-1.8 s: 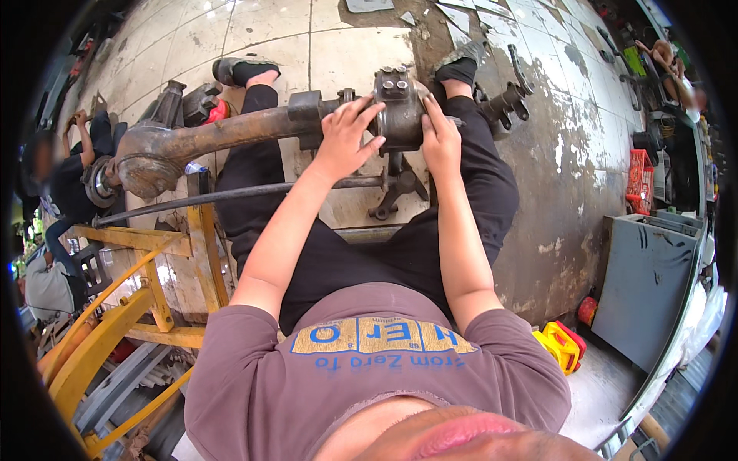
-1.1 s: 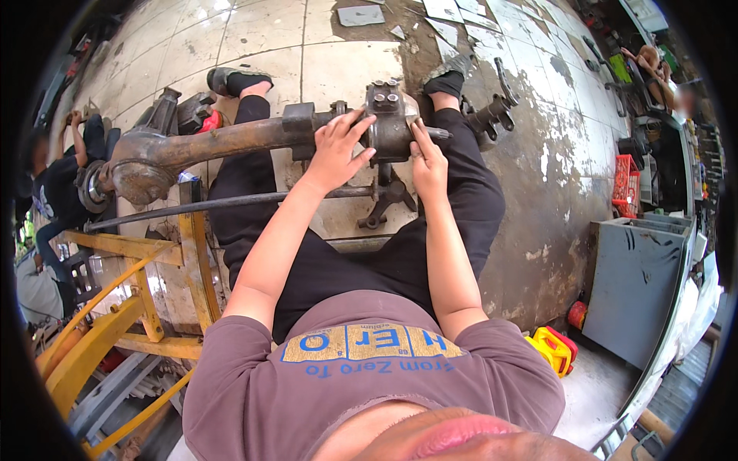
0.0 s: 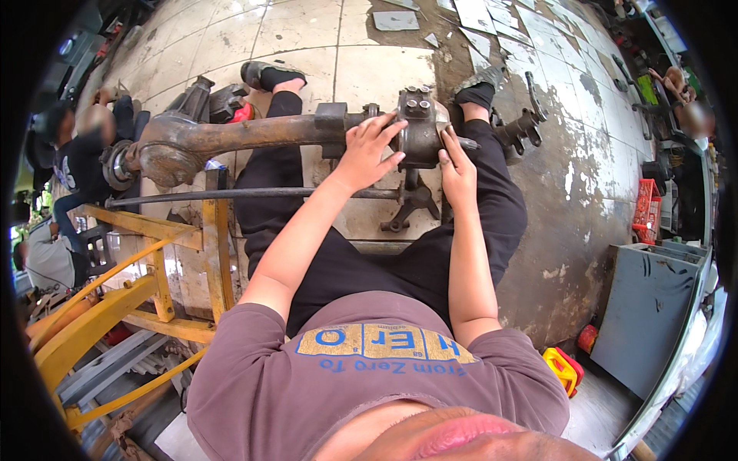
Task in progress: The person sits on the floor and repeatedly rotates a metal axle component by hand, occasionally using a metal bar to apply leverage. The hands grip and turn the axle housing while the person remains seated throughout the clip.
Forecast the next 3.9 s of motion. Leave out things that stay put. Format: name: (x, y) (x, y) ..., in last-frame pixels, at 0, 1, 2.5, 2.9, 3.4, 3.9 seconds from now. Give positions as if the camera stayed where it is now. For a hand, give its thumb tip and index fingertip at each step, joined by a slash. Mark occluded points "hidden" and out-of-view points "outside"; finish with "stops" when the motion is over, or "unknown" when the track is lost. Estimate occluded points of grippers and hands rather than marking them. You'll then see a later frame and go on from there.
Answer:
flat metal bar: (444, 127) (440, 122) (461, 130) (444, 127) (448, 127) (435, 131)
right hand: (442, 148)/(443, 128) (442, 139)/(444, 122) (458, 137)/(462, 121) (448, 141)/(450, 124) (453, 140)/(455, 125) (433, 149)/(437, 132)

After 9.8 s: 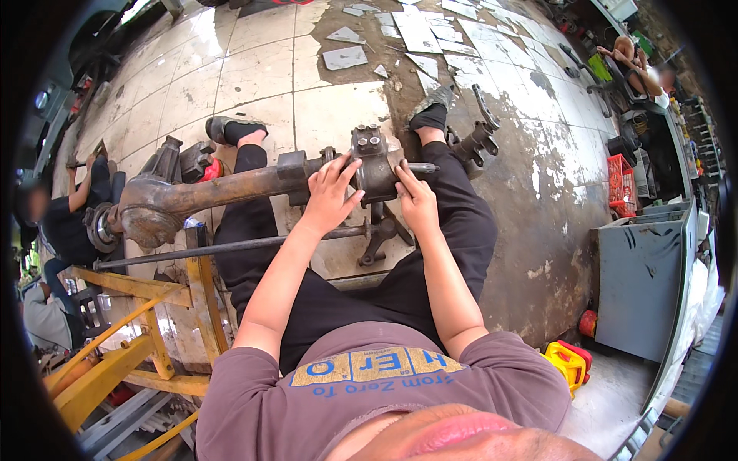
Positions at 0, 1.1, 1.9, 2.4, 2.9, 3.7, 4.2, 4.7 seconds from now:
flat metal bar: (397, 163) (396, 148) (397, 158) (395, 154) (402, 149) (397, 155) (419, 156) (403, 152)
left hand: (360, 194)/(358, 162) (360, 193)/(359, 160) (360, 194)/(357, 160) (361, 194)/(359, 162) (364, 192)/(362, 160) (359, 188)/(356, 155) (365, 183)/(358, 148) (358, 181)/(350, 146)
right hand: (397, 183)/(397, 166) (399, 171)/(399, 154) (399, 177)/(397, 159) (402, 178)/(400, 160) (400, 173)/(400, 151) (395, 172)/(395, 153) (416, 168)/(418, 151) (411, 175)/(407, 153)

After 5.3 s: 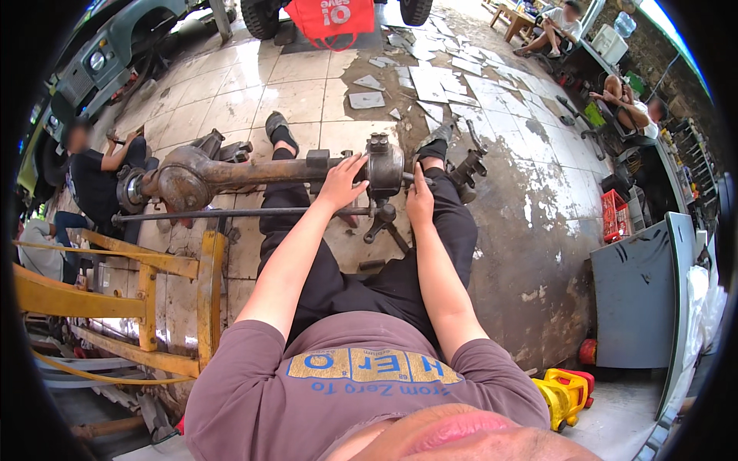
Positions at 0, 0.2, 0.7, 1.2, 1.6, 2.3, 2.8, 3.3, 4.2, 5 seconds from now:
metal steering knuckle housing: (384, 167) (399, 165) (388, 165) (392, 167) stops
flat metal bar: (415, 168) (421, 185) (418, 167) (417, 170) (411, 165) (408, 165) (409, 165) (409, 171) (418, 164) (413, 164)
right hand: (418, 186)/(420, 163) (421, 199)/(418, 173) (417, 192)/(419, 167) (416, 187)/(417, 167) (407, 183)/(410, 170) (408, 181)/(411, 167) (409, 181)/(411, 168) (409, 183)/(410, 171) (422, 169)/(423, 159) (419, 168)/(418, 160)

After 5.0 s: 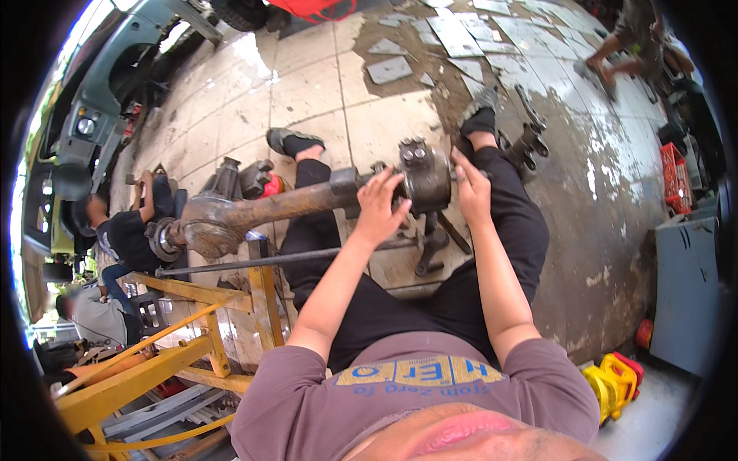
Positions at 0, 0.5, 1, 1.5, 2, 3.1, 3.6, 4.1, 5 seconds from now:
flat metal bar: (453, 161) (457, 156) (464, 161) (458, 178) (448, 162) (454, 168) (459, 156) (460, 162) (463, 166)
right hand: (461, 166)/(459, 153) (459, 167)/(456, 151) (462, 167)/(460, 155) (459, 191)/(459, 161) (446, 202)/(448, 157) (455, 182)/(455, 163) (459, 172)/(458, 155) (459, 174)/(459, 158) (470, 170)/(468, 159)

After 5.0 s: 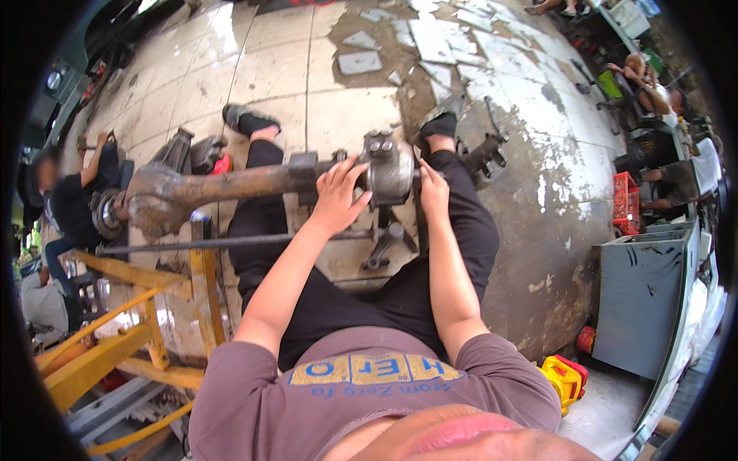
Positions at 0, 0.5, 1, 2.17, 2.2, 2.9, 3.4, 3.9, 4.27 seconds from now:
right hand: (424, 169)/(423, 158) (416, 170)/(415, 160) (414, 173)/(411, 164) (419, 168)/(416, 156) (417, 168)/(414, 158) (399, 184)/(404, 167) (407, 180)/(409, 164) (410, 174)/(412, 160) (405, 189)/(407, 173)

